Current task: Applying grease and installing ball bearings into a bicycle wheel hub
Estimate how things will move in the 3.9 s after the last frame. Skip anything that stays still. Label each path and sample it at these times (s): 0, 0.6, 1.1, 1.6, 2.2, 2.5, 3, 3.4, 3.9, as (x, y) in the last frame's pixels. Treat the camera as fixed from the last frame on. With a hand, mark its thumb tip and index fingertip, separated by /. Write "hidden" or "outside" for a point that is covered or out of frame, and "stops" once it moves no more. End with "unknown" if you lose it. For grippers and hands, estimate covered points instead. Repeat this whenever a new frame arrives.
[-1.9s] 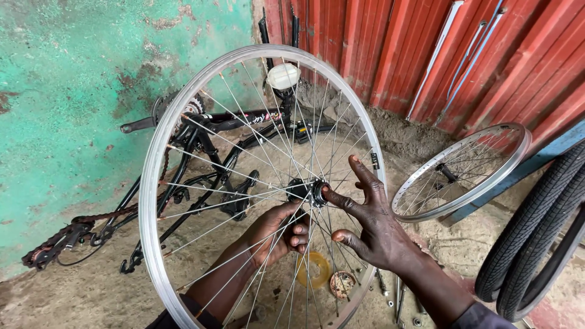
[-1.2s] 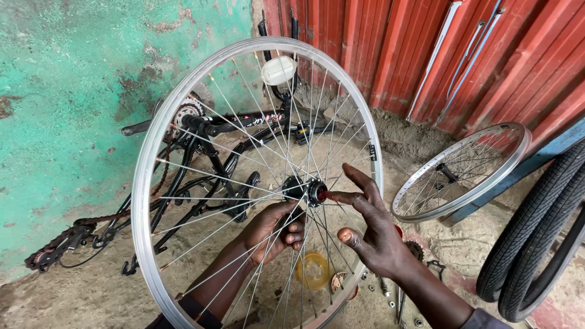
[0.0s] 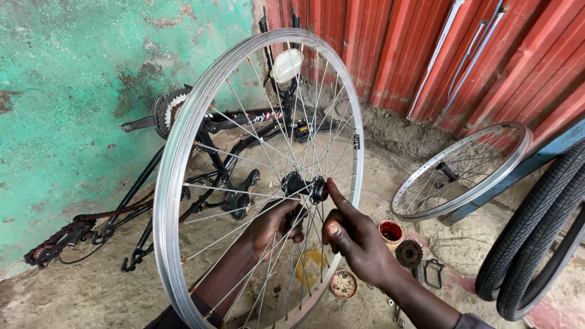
silver spoked bicycle wheel with white reflector: (272, 183) (270, 183) (273, 180) (304, 179) (324, 214) (318, 219) (282, 197) (256, 196) (233, 193)
left hand: (295, 200)/(299, 212) (294, 197)/(300, 210) (301, 191)/(307, 209) (334, 197)/(338, 207) (335, 212)/(337, 219) (326, 213)/(332, 221) (297, 202)/(300, 206) (270, 197)/(268, 200) (254, 200)/(256, 205)
right hand: (329, 226)/(332, 181) (331, 221)/(331, 182) (348, 225)/(336, 204) (453, 236)/(443, 219) outside outside outside (424, 291)/(416, 286) (402, 246)/(398, 238)

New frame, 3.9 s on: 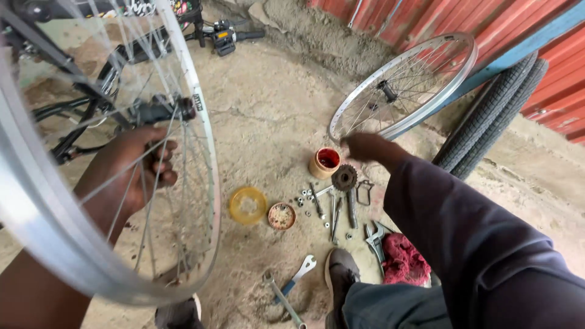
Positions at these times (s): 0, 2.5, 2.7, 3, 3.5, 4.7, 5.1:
silver spoked bicycle wheel with white reflector: (119, 123) (186, 122) (185, 115) (143, 98) (117, 119) (161, 119) (162, 120)
small black-handled screwdriver: hidden hidden hidden (453, 63) (323, 80) (293, 90) (296, 88)
left hand: (160, 130)/(164, 136) (224, 150)/(231, 156) (217, 139)/(223, 146) (193, 128)/(204, 133) (193, 153)/(200, 157) (210, 137)/(230, 144) (208, 136)/(230, 144)

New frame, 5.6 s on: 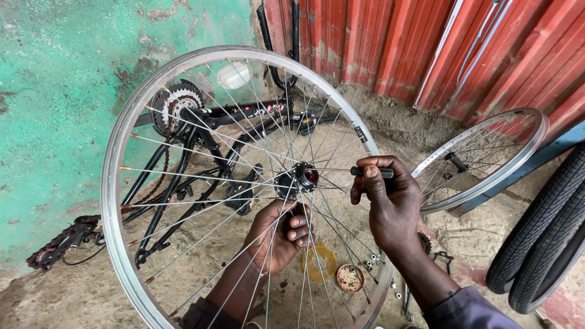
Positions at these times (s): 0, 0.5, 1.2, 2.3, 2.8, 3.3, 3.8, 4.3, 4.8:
silver spoked bicycle wheel with white reflector: (261, 187) (259, 187) (258, 187) (257, 188) (257, 187) (270, 177) (301, 201) (301, 195) (296, 189)
small black-handled screwdriver: (358, 171) (362, 171) (356, 176) (356, 176) (355, 174) (496, 120) (538, 124) (406, 181) (387, 191)
left hand: (290, 203)/(304, 209) (289, 202)/(303, 208) (288, 201)/(301, 209) (288, 201)/(301, 208) (288, 202)/(301, 207) (283, 195)/(283, 206) stops
right hand: (368, 169)/(361, 167) (375, 166)/(366, 163) (357, 183)/(359, 175) (360, 182)/(359, 174) (359, 180)/(359, 172) (516, 120)/(517, 117) (574, 141)/(553, 133) (421, 179)/(418, 168) (393, 188)/(395, 182)

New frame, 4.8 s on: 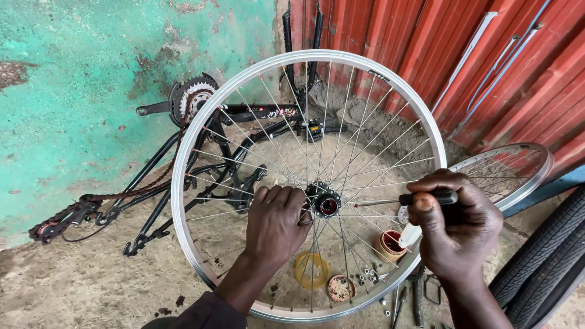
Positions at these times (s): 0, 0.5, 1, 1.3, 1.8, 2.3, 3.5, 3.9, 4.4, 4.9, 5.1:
silver spoked bicycle wheel with white reflector: (313, 190) (308, 196) (307, 195) (306, 193) (307, 193) (304, 192) (312, 181) (311, 182) (308, 184) (302, 188) (300, 190)
small black-handled screwdriver: (408, 199) (364, 210) (347, 216) (341, 213) (347, 211) (350, 206) (344, 213) stops
right hand: (415, 197)/(416, 192) (363, 213)/(367, 206) (335, 222)/(338, 209) (331, 222)/(336, 207) (335, 221)/(338, 206) (342, 216)/(346, 205) (333, 220)/(341, 209) stops

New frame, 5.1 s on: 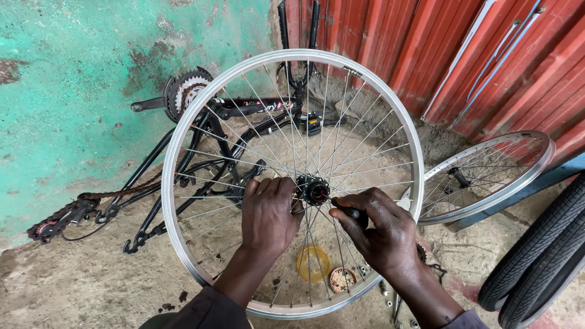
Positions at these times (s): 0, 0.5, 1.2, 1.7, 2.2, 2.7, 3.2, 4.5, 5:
silver spoked bicycle wheel with white reflector: (297, 185) (293, 187) (288, 185) (284, 202) (265, 215) (237, 202) (227, 215) stops
small black-handled screwdriver: (344, 207) (343, 206) (345, 199) (378, 181) (398, 162) (387, 158) (391, 158) (382, 163) (368, 170)
left hand: (292, 201)/(291, 194) (290, 199)/(288, 192) (287, 198)/(284, 191) (291, 201)/(280, 192) (281, 212)/(275, 204) (248, 198)/(247, 201) (241, 215)/(240, 218) (304, 174)/(306, 172) (330, 181)/(324, 172)
right hand: (332, 218)/(341, 203) (334, 216)/(345, 205) (341, 212)/(351, 200) (384, 182)/(396, 176) (410, 161)/(424, 159) (398, 160)/(407, 157) (402, 157)/(412, 154) (395, 159)/(397, 158) (383, 166)/(384, 167)

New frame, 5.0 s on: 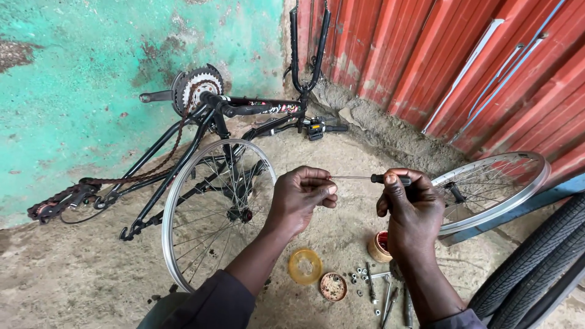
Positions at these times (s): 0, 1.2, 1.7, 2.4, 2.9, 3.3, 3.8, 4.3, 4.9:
small black-handled screwdriver: (376, 178) (401, 180) (373, 268) (355, 328) stops
left hand: (335, 186)/(328, 176) (317, 178)/(307, 182) (308, 173)/(312, 186) (300, 179)/(302, 188) (311, 195)/(315, 195) (318, 199)/(323, 199) (313, 189)/(320, 183) (313, 190)/(323, 180) (300, 180)/(297, 181)
right hand: (389, 175)/(390, 177) (406, 171)/(413, 174) (380, 267)/(381, 273) outside (331, 207)/(322, 210) (326, 200)/(313, 202) (328, 195)/(321, 193) (335, 199)/(320, 197) (334, 201)/(326, 196)

